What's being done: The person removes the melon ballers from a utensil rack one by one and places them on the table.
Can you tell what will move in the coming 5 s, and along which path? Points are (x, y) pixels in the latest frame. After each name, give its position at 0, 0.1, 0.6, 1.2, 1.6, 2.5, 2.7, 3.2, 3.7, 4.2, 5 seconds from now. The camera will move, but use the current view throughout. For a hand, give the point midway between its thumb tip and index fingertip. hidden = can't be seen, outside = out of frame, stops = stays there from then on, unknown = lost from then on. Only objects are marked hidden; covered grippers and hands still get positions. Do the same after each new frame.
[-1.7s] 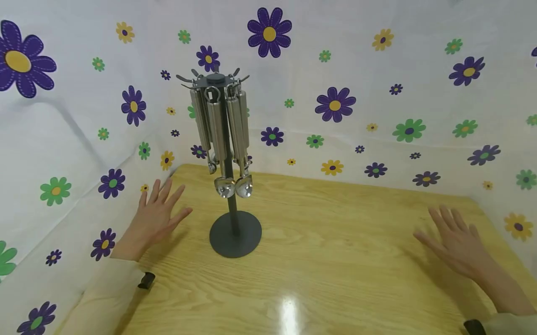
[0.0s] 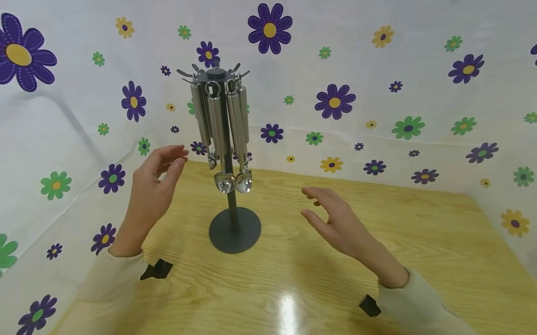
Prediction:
steel melon baller: (219, 135) (219, 135) (219, 135) (219, 135) (219, 135) (214, 153) (213, 155) (241, 165) (303, 182) (323, 202) (302, 205)
left hand: (187, 154) (188, 148) (186, 116) (189, 83) (199, 81) (197, 85) stops
right hand: (302, 201) (294, 198) (266, 179) (238, 164) (231, 158) (214, 151) (213, 155) (240, 163) (300, 176) (320, 196) (300, 197)

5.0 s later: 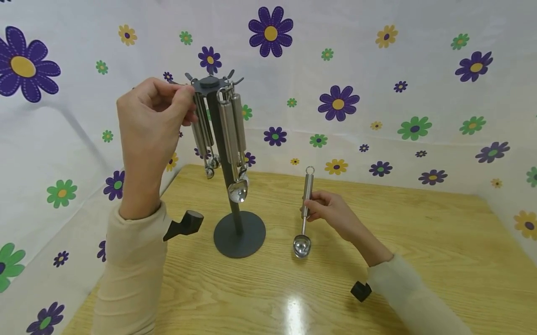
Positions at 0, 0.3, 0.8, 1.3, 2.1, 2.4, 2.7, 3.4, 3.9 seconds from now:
steel melon baller: (306, 209) (306, 211) (307, 209) (302, 211) (300, 213) (300, 213) (299, 215) stops
right hand: (305, 201) (304, 201) (306, 199) (303, 202) (302, 204) (301, 204) (302, 204) (308, 182) (289, 164)

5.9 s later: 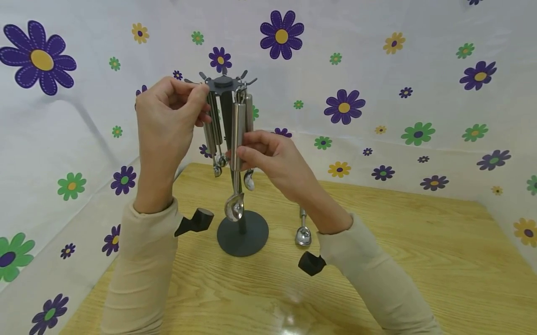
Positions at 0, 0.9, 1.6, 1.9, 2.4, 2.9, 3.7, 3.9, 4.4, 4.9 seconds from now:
steel melon baller: (237, 154) (254, 158) (280, 170) (300, 186) (334, 204) (338, 218) (328, 216) (328, 214) stops
right hand: (240, 148) (250, 152) (276, 166) (294, 179) (328, 196) (332, 211) (324, 208) (324, 206) stops

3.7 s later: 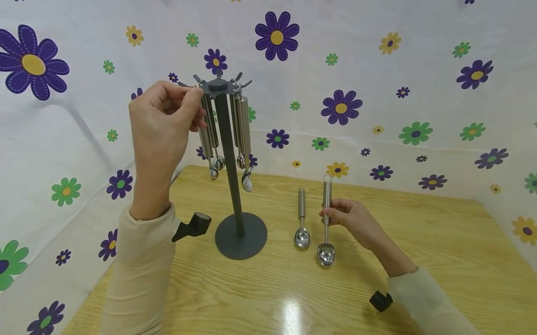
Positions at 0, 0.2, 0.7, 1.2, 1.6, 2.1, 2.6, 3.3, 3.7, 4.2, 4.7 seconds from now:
steel melon baller: (326, 218) (327, 215) (327, 211) (326, 210) (323, 214) (319, 217) (316, 217) (316, 220) (320, 224) stops
right hand: (322, 209) (322, 207) (322, 203) (322, 203) (320, 204) (318, 207) (317, 208) (319, 206) (323, 195) (302, 176) (274, 147)

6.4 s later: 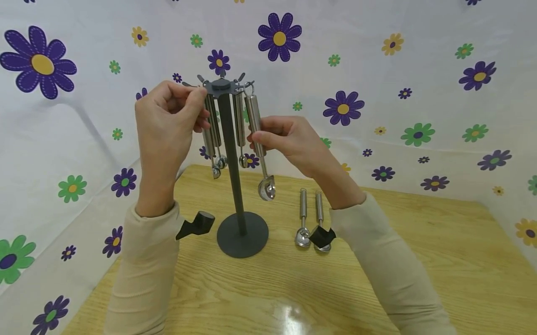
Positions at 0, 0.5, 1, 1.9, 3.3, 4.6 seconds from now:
steel melon baller: (258, 140) (272, 137) (298, 163) (351, 209) (343, 214) (341, 220)
right hand: (254, 136) (268, 132) (292, 156) (345, 196) (338, 200) (336, 207)

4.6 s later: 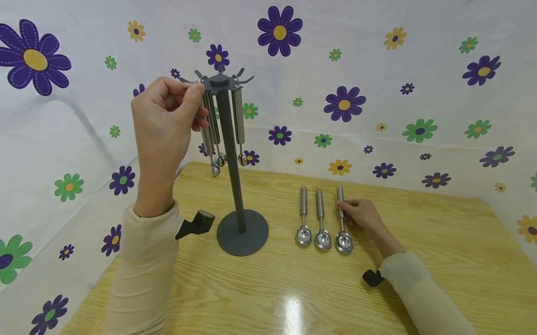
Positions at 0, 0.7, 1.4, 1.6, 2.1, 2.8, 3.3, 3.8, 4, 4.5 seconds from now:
small steel melon baller: (239, 125) (239, 125) (239, 125) (239, 125) (239, 125) (239, 125) (237, 127) (243, 128) (248, 129) (250, 126)
right hand: (336, 204) (337, 203) (344, 196) (337, 192) (305, 178) (260, 135) (242, 121) (240, 125) (244, 127) (248, 128)

